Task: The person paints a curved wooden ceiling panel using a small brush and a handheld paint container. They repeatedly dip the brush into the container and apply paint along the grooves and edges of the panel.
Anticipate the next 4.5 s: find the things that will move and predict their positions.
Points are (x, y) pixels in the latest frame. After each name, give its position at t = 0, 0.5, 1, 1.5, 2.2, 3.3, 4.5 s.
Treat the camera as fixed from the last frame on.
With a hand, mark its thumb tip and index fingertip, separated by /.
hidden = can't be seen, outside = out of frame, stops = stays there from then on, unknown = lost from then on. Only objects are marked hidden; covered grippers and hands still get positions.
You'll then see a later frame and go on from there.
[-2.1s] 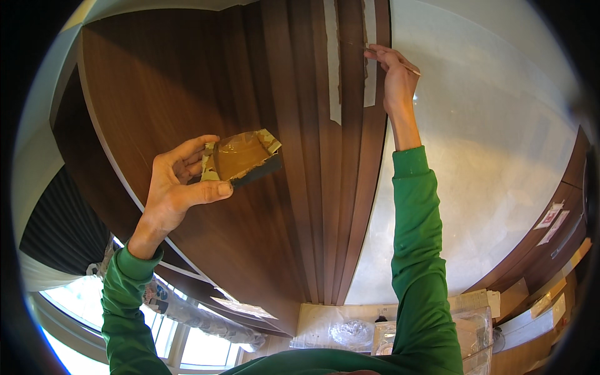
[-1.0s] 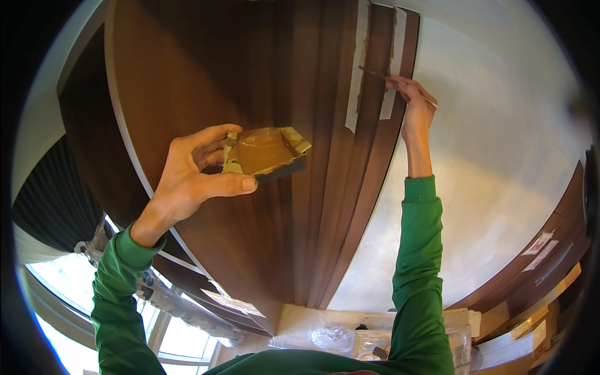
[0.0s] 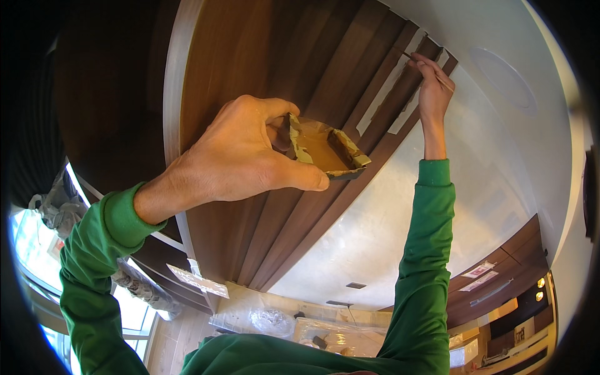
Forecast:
small taped square paint container: (325, 147) (325, 143) (319, 163) (304, 206) (305, 210) (305, 197) (287, 211)
thin paintbrush: (427, 67) (444, 100) (431, 187) (360, 207) (363, 226) (356, 250) (446, 135)
left hand: (317, 186)/(301, 135) (318, 173)/(301, 141) (304, 191)/(292, 135) (291, 235)/(286, 171) (295, 239)/(286, 176) (298, 227)/(281, 170) (281, 243)/(267, 187)
right hand: (423, 62)/(414, 54) (452, 105)/(444, 91) (454, 192)/(437, 180) (359, 206)/(350, 202) (368, 223)/(357, 218) (359, 256)/(353, 242) (449, 136)/(440, 125)

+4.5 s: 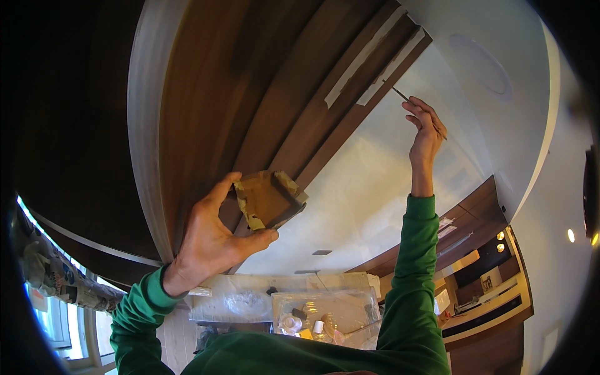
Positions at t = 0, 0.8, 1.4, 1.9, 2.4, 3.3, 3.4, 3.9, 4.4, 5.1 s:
thin paintbrush: (417, 108) (406, 106) (410, 99) (397, 117) (398, 111) (401, 108) (403, 108) (416, 91) (407, 101) (415, 91)
right hand: (421, 109)/(411, 98) (410, 105)/(400, 98) (413, 99)/(404, 91) (399, 117)/(390, 108) (401, 110)/(391, 102) (403, 107)/(393, 100) (405, 108)/(396, 100) (417, 88)/(409, 80) (411, 98)/(402, 90) (416, 87)/(408, 80)

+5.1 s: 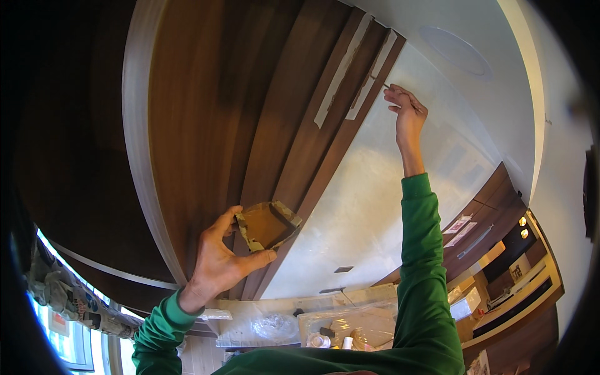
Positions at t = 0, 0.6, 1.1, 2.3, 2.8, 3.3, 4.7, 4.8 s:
small taped square paint container: (268, 226) (268, 226) (267, 226) (269, 227) (274, 227) (275, 226) (301, 244) (300, 244)
thin paintbrush: (399, 95) (415, 61) (413, 65) (415, 56) (411, 171) (391, 227) (361, 258) (365, 260)
left hand: (271, 256)/(241, 208) (271, 255)/(243, 209) (271, 255)/(242, 208) (275, 257)/(247, 209) (278, 256)/(250, 208) (278, 256)/(253, 206) (296, 272)/(280, 219) (295, 271)/(277, 219)
right hand: (400, 91)/(391, 85) (414, 57)/(407, 51) (412, 60)/(405, 53) (413, 53)/(409, 47) (421, 175)/(411, 164) (401, 231)/(391, 219) (361, 256)/(350, 250) (365, 259)/(355, 252)

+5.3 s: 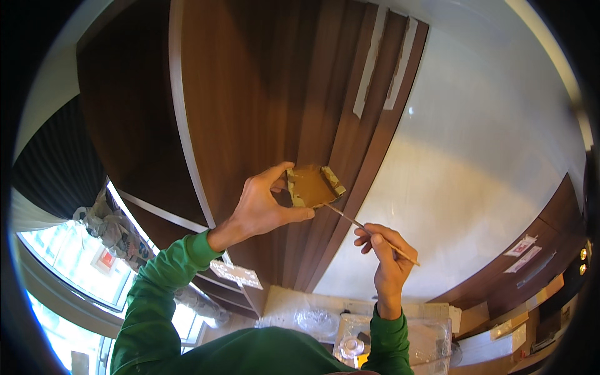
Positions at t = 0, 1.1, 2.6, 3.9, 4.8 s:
small taped square paint container: (314, 186) (302, 134) (296, 134) stops
thin paintbrush: (369, 232) (356, 42) (329, 15) stops
left hand: (308, 216)/(292, 165) (291, 151)/(283, 120) (284, 152)/(276, 121) stops
right hand: (373, 235)/(365, 225) (351, 36)/(347, 29) (327, 11)/(323, 6) (328, 14)/(324, 8) (326, 10)/(323, 4)

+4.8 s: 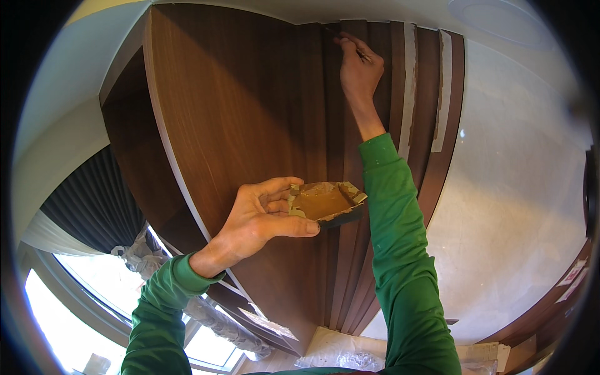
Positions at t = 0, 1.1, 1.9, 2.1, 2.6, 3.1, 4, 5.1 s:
small taped square paint container: (326, 203) (327, 205) (328, 204) (330, 203) (339, 205) (332, 206) (332, 217) (329, 216)
thin paintbrush: (350, 44) (348, 45) (371, 76) (409, 119) (464, 156) (456, 127) (485, 111) (465, 69)
left hand: (311, 230)/(307, 186) (311, 232)/(308, 188) (313, 231)/(310, 188) (316, 230)/(313, 186) (334, 238)/(329, 203) (329, 237)/(332, 208) (328, 238)/(326, 216) (312, 235)/(312, 200)
right hand: (347, 39)/(342, 33) (345, 41)/(341, 34) (372, 72)/(365, 63) (417, 122)/(410, 107) (471, 160)/(463, 144) (458, 128)/(451, 111) (491, 115)/(481, 99) (462, 63)/(454, 52)

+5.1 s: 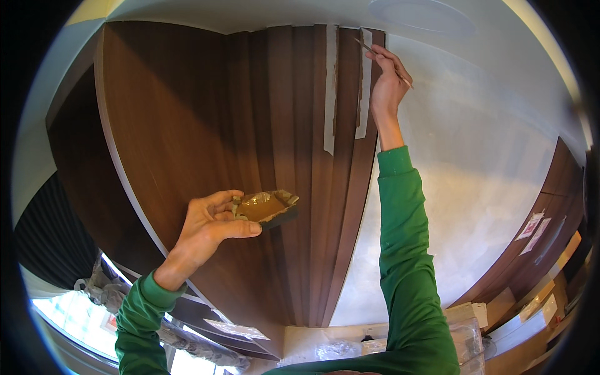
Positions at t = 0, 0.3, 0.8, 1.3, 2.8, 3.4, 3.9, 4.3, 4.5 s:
small taped square paint container: (265, 209) (265, 209) (257, 207) (251, 202) (353, 311) (361, 329) (353, 307) (345, 305) (343, 305)
thin paintbrush: (384, 61) (380, 55) (388, 108) (380, 237) (387, 317) (385, 328) (393, 314) (376, 305) (371, 312)
left hand: (253, 229)/(248, 198) (252, 228)/(248, 198) (243, 225)/(239, 195) (239, 227)/(228, 186) (338, 336)/(341, 287) (342, 350)/(352, 305) (338, 331)/(340, 285) (330, 330)/(330, 284) (331, 329)/(329, 282)
right hand: (381, 56)/(374, 47) (378, 49)/(371, 42) (385, 102)/(379, 92) (389, 239)/(380, 229) (395, 315)/(392, 314) (401, 320)/(396, 311) (399, 311)/(392, 308) (376, 303)/(372, 302) (375, 304)/(369, 302)

